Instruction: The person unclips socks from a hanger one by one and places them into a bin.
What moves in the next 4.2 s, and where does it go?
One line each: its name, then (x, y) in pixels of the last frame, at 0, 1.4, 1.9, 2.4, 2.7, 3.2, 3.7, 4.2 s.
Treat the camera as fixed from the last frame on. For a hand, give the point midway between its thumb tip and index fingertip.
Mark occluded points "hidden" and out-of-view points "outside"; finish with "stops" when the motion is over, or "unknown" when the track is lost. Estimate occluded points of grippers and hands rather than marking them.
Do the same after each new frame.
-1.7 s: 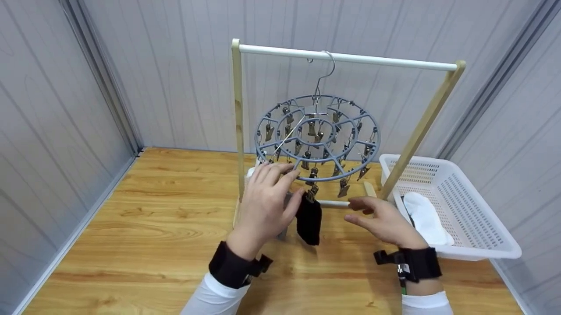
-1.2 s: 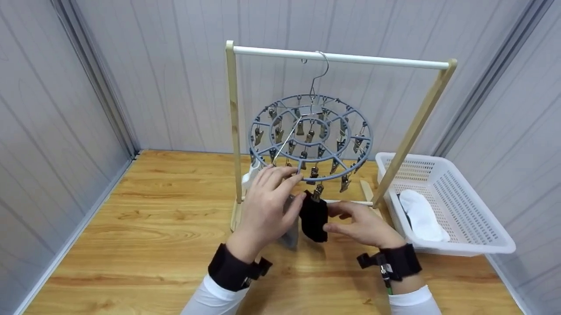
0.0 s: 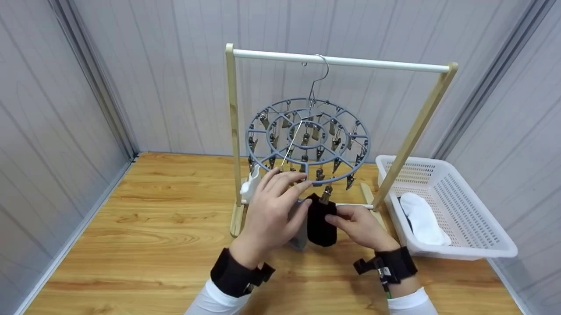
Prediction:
black sock: (322, 221) (323, 233) (323, 234) (319, 234) (320, 235) (322, 237) (324, 238) (332, 235)
left hand: (307, 189) (318, 194) (318, 194) (317, 196) (318, 196) (317, 199) (316, 197) (314, 195)
right hand: (326, 220) (318, 222) (317, 223) (311, 224) (311, 224) (311, 225) (313, 228) (330, 228)

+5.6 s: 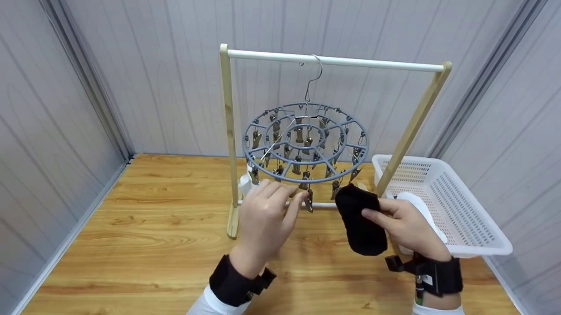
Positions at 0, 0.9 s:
black sock: (360, 220) (379, 210)
left hand: (299, 189) (287, 178)
right hand: (357, 210) (378, 201)

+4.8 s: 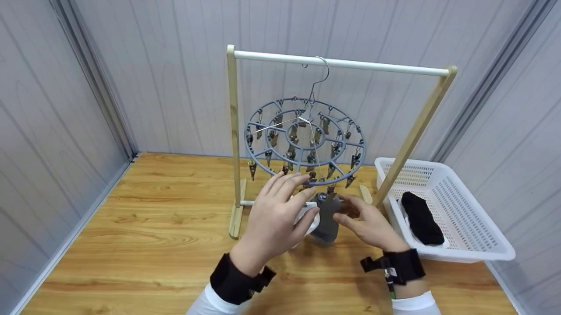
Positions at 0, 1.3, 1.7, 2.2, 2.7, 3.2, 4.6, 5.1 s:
grey sock: (326, 220) (327, 227) (327, 227) (325, 229) (323, 230) (322, 231) (324, 233) (344, 235)
right hand: (332, 204) (319, 220) (318, 222) (317, 223) (315, 224) (313, 226) (317, 228) (338, 224)

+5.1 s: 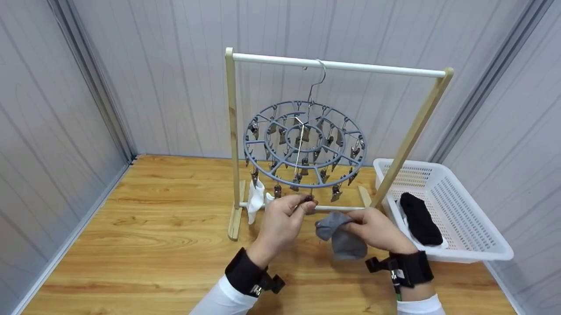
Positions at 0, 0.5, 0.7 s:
grey sock: (343, 235) (367, 222) (370, 219)
right hand: (337, 225) (361, 210) (366, 204)

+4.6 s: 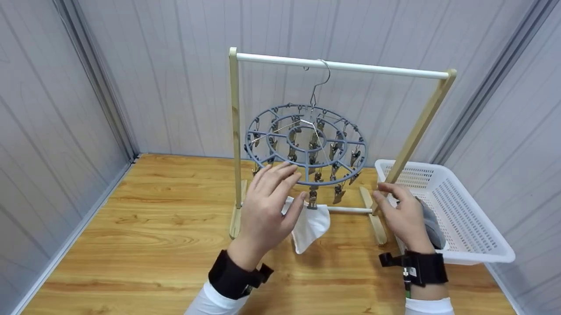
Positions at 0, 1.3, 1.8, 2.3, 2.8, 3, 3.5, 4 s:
left hand: (300, 182) (302, 186) (313, 196) stops
right hand: (372, 188) (316, 224) (319, 219) (317, 219) (316, 221) (314, 222) (310, 223) (310, 223)

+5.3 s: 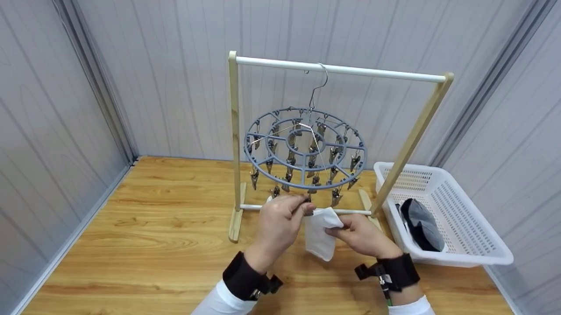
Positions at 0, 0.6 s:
white sock: (322, 233) (344, 221)
right hand: (321, 229) (347, 216)

